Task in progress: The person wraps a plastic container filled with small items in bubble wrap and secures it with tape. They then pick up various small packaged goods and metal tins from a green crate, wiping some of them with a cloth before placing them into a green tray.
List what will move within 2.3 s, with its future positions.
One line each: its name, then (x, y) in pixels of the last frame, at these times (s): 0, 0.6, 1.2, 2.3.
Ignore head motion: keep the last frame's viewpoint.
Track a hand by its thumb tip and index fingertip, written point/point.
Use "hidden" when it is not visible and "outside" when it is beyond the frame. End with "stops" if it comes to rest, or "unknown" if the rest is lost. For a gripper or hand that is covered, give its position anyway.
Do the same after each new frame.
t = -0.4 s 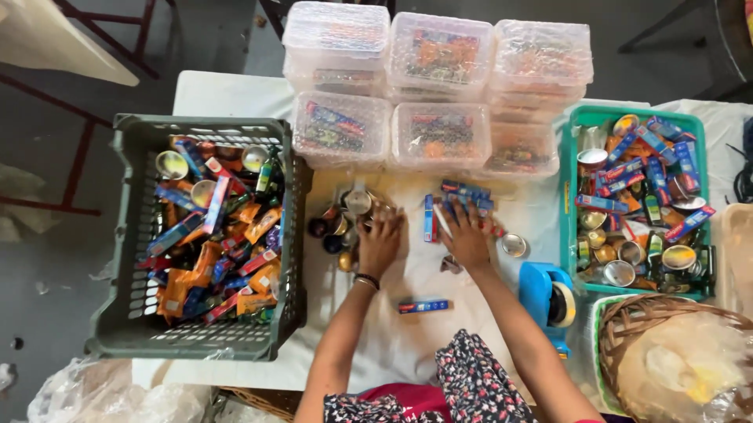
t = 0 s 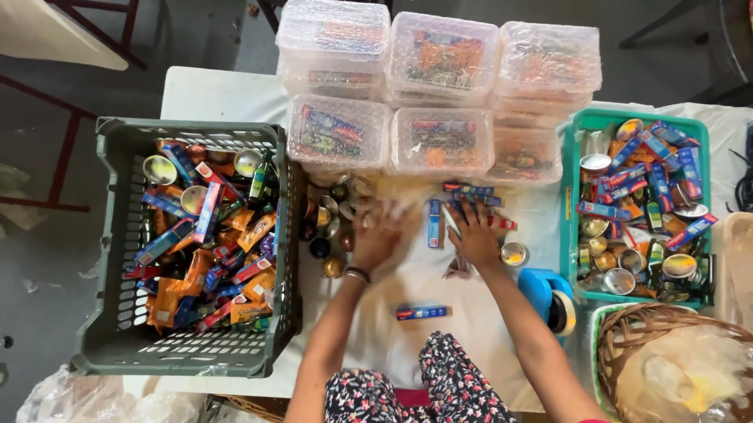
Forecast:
blue toothpaste box: (422, 313) (422, 313) (422, 313) (439, 300)
blue and red toothpaste box: (434, 223) (426, 207) (532, 272) (532, 272)
left hand: (399, 233)/(407, 215) (424, 234)/(430, 214) (436, 256)/(438, 240) (434, 316)/(440, 300)
right hand: (448, 229)/(448, 203) (463, 270)/(465, 257) (460, 280)/(458, 270) (513, 221)/(522, 205)

